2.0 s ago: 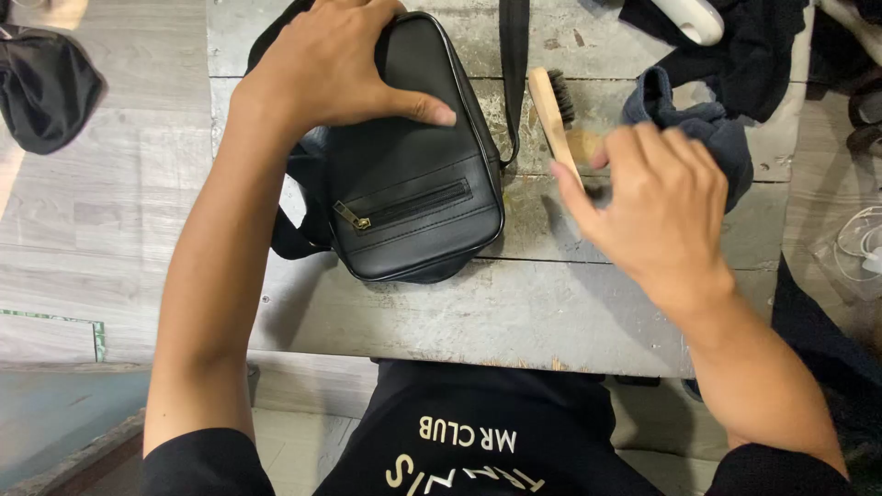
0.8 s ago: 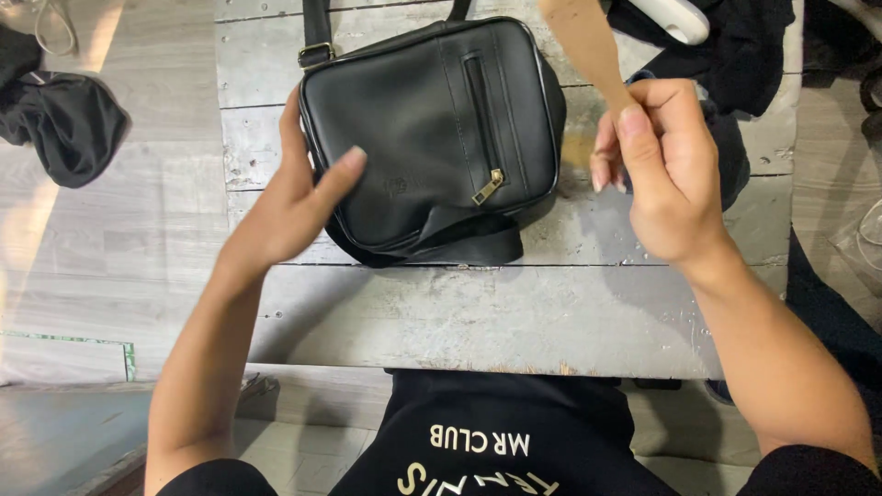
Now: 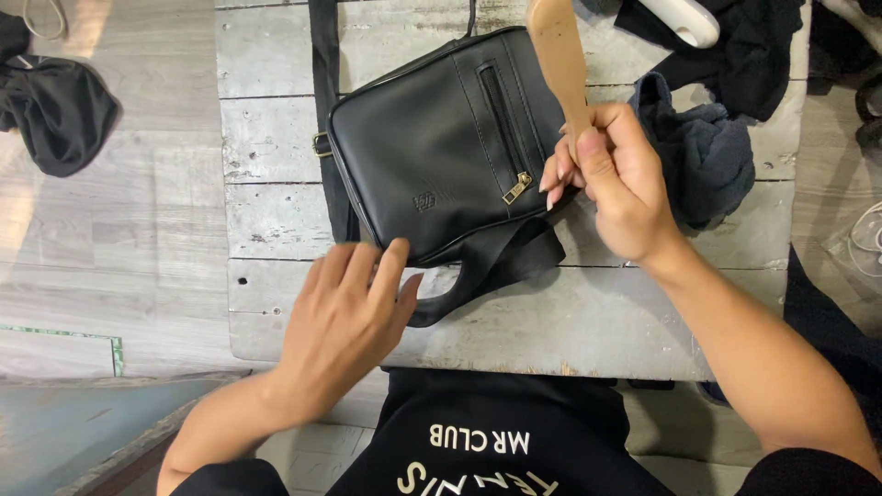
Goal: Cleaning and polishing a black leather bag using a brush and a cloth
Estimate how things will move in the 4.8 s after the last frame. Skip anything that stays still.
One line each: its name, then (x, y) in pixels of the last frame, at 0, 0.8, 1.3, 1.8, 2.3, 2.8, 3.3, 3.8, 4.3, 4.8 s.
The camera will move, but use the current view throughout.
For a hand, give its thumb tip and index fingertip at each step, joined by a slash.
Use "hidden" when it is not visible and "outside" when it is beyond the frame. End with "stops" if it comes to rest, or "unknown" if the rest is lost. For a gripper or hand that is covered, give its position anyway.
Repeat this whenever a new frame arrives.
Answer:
black leather shoulder bag: (444, 149) (461, 148) (445, 131) (438, 121) (428, 98) (435, 99) (436, 95) (457, 107) (439, 92) (438, 87)
wooden bristle brush: (571, 85) (465, 345) (530, 162) (566, 138) (602, 107) (608, 101) (585, 115) (497, 194) (590, 92) (489, 206)
left hand: (415, 277)/(399, 247) (472, 170)/(450, 86) (433, 160)/(383, 107) (485, 247)/(506, 170) (528, 166)/(477, 105) (457, 232)/(400, 190) (438, 211)/(430, 125) (451, 186)/(448, 103) (449, 191)/(434, 105) (428, 201)/(423, 117)
right hand: (583, 139)/(571, 141) (487, 329)/(509, 311) (535, 190)/(577, 190) (560, 175)/(568, 119) (572, 188)/(603, 182) (621, 141)/(593, 130) (599, 156)/(586, 138) (517, 203)/(518, 180) (592, 122)/(617, 72) (502, 219)/(500, 191)

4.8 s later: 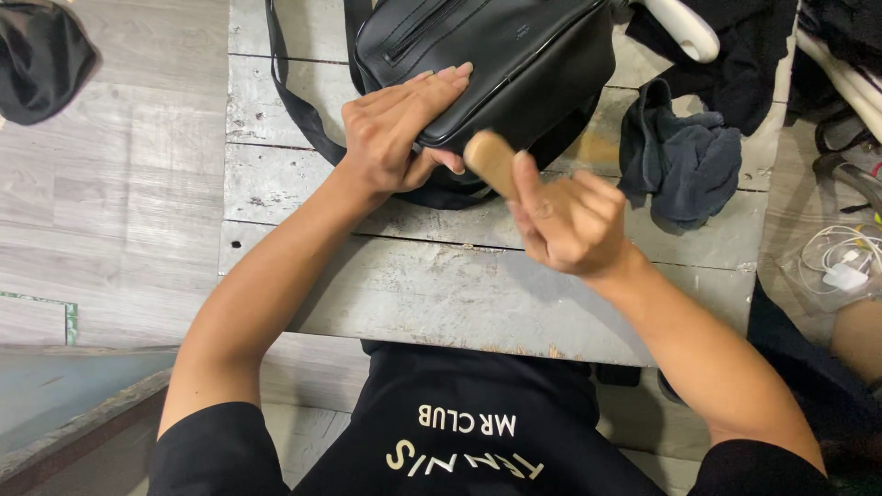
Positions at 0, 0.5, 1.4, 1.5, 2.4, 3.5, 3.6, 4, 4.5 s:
black leather shoulder bag: (482, 52) (482, 57) (476, 76) (478, 73) (475, 80) (476, 75) (476, 75) stops
wooden bristle brush: (510, 179) (596, 95) (513, 180) (548, 133) (518, 168) (529, 160) (532, 154) (581, 104) (548, 132)
left hand: (461, 163)/(460, 82) (469, 169)/(461, 90) (451, 172)/(457, 91) stops
right hand: (518, 195)/(525, 162) (594, 125)/(615, 76) (518, 198)/(528, 157) (557, 158)/(567, 117) (537, 190)/(536, 162) (535, 190)/(541, 155) (537, 176)/(543, 139) (582, 134)/(600, 94) (546, 163)/(559, 124)

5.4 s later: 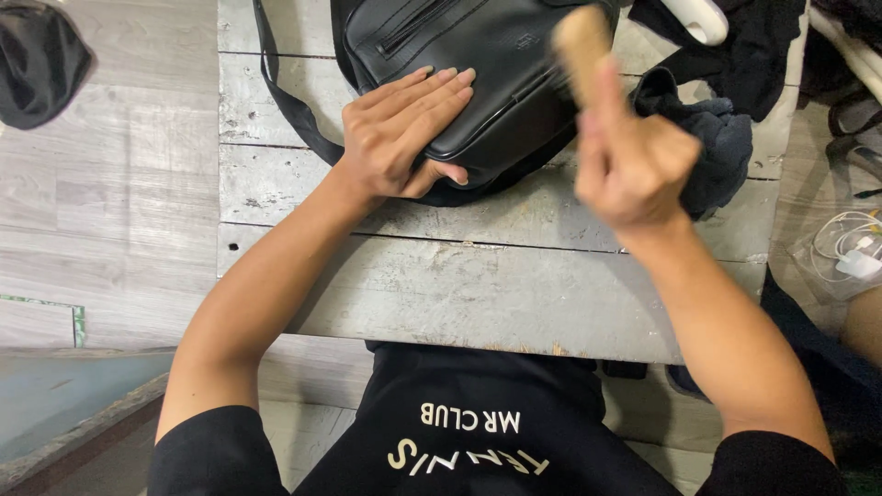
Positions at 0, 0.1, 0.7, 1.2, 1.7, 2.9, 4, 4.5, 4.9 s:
black leather shoulder bag: (475, 58) (474, 57) (481, 76) (492, 81) (491, 83) (482, 82) (482, 77) (482, 81) (489, 81)
wooden bristle brush: (593, 76) (610, 64) (602, 91) (524, 185) (579, 59) (510, 47) (427, 45) (496, 32) (549, 66)
left hand: (467, 175)/(469, 93) (471, 178)/(470, 94) (514, 210)/(521, 190) (440, 86)/(443, 48) (431, 84)/(439, 37) (377, 60)/(387, 5) (305, 22)/outside (389, 41)/(385, 5) (395, 45)/(399, 16)
right hand: (593, 114)/(610, 66) (606, 108)/(626, 61) (614, 109)/(601, 70) (543, 201)/(515, 181) (578, 69)/(576, 37) (511, 60)/(507, 27) (437, 61)/(386, 3) (514, 43)/outside (556, 83)/(541, 34)

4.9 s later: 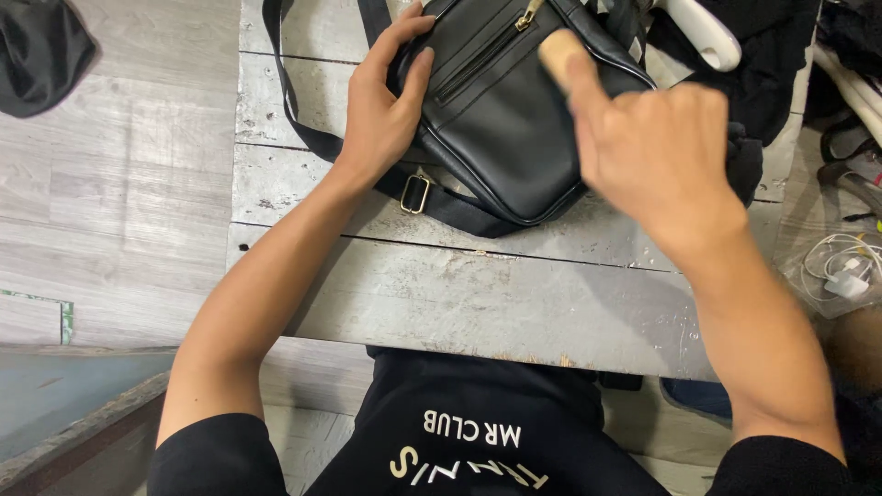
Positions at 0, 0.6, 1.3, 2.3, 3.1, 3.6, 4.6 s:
black leather shoulder bag: (517, 94) (521, 95) (525, 98) (525, 99) (533, 95) stops
wooden bristle brush: (582, 83) (592, 136) (537, 192) (520, 226) (522, 271) (504, 276) (511, 281)
blue-gray cloth: (744, 163) (744, 163) (744, 163) (744, 163) (744, 163) (744, 163) (700, 144)
left hand: (427, 54)/(432, 26) (446, 62)/(440, 26) (445, 63)/(440, 25) (444, 63)/(443, 33) (435, 58)/(448, 29) (545, 237)/(569, 203) (494, 202)/(518, 88)
right hand: (588, 100)/(576, 51) (600, 155)/(580, 100) (552, 207)/(527, 176) (541, 242)/(508, 211) (545, 292)/(517, 253) (521, 289)/(530, 266) (638, 184)/(701, 105)

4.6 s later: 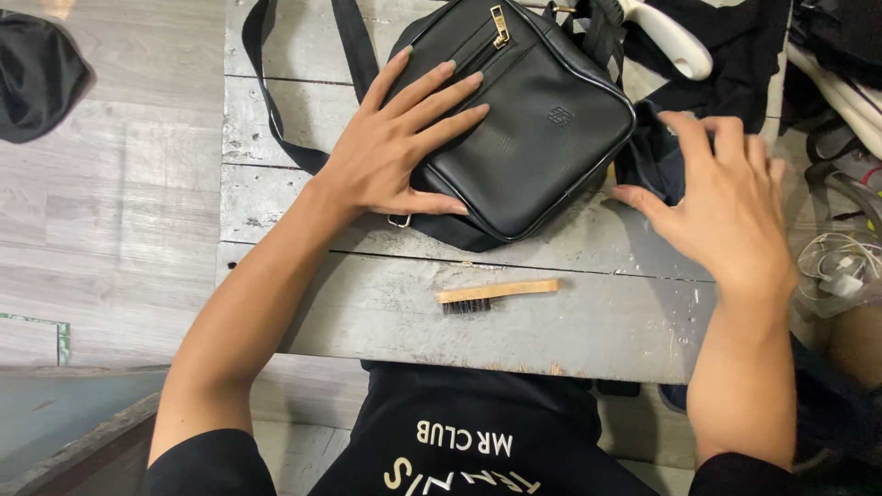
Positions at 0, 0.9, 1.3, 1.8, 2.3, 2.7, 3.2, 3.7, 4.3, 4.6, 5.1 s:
blue-gray cloth: (659, 154) (483, 196) (482, 192) (466, 139) (451, 89) (520, 180) (566, 141) (487, 79) (540, 168) (501, 180) (526, 211)
left hand: (469, 215)/(488, 105) (455, 223)/(491, 118) (471, 228)/(432, 58) (462, 225)/(398, 30) (476, 189)/(368, 14) (475, 197)/(385, 19) (467, 148)/(403, 25) (472, 147)/(412, 33) (452, 132)/(418, 37) (453, 133)/(422, 39) (457, 141)/(426, 43)
right hand: (613, 192)/(669, 114) (491, 197)/(489, 180) (455, 173)/(452, 157) unknown

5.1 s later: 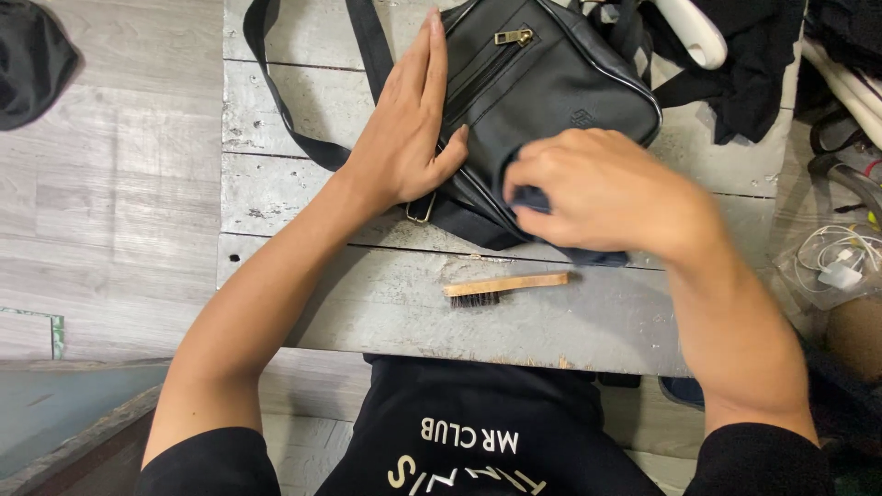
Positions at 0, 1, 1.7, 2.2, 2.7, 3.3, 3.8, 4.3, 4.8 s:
black leather shoulder bag: (529, 107) (540, 111) (493, 54) (466, 45) (465, 48) (511, 80) (510, 89) (500, 95) (510, 95)
wooden bristle brush: (503, 285) (503, 285) (507, 279) (517, 260) (593, 162) (570, 161) (619, 101) (590, 144) (545, 208)
blue-gray cloth: (544, 204) (686, 176) (714, 175) stops
left hand: (469, 131)/(440, 27) (556, 203)/(587, 160) (508, 186)/(512, 101) (482, 141)/(499, 101) (535, 148)/(520, 96) (511, 188)/(520, 125) (513, 194)/(521, 132) (503, 197)/(514, 131) (507, 208)/(517, 143)
right hand: (516, 209)/(514, 202) (652, 150)/(677, 144) (507, 284)/(533, 272) (544, 257)/(548, 256) (613, 176)/(604, 142) (580, 172)/(601, 147) (619, 131)/(652, 89) (597, 167)/(613, 130) (557, 207)/(562, 200)

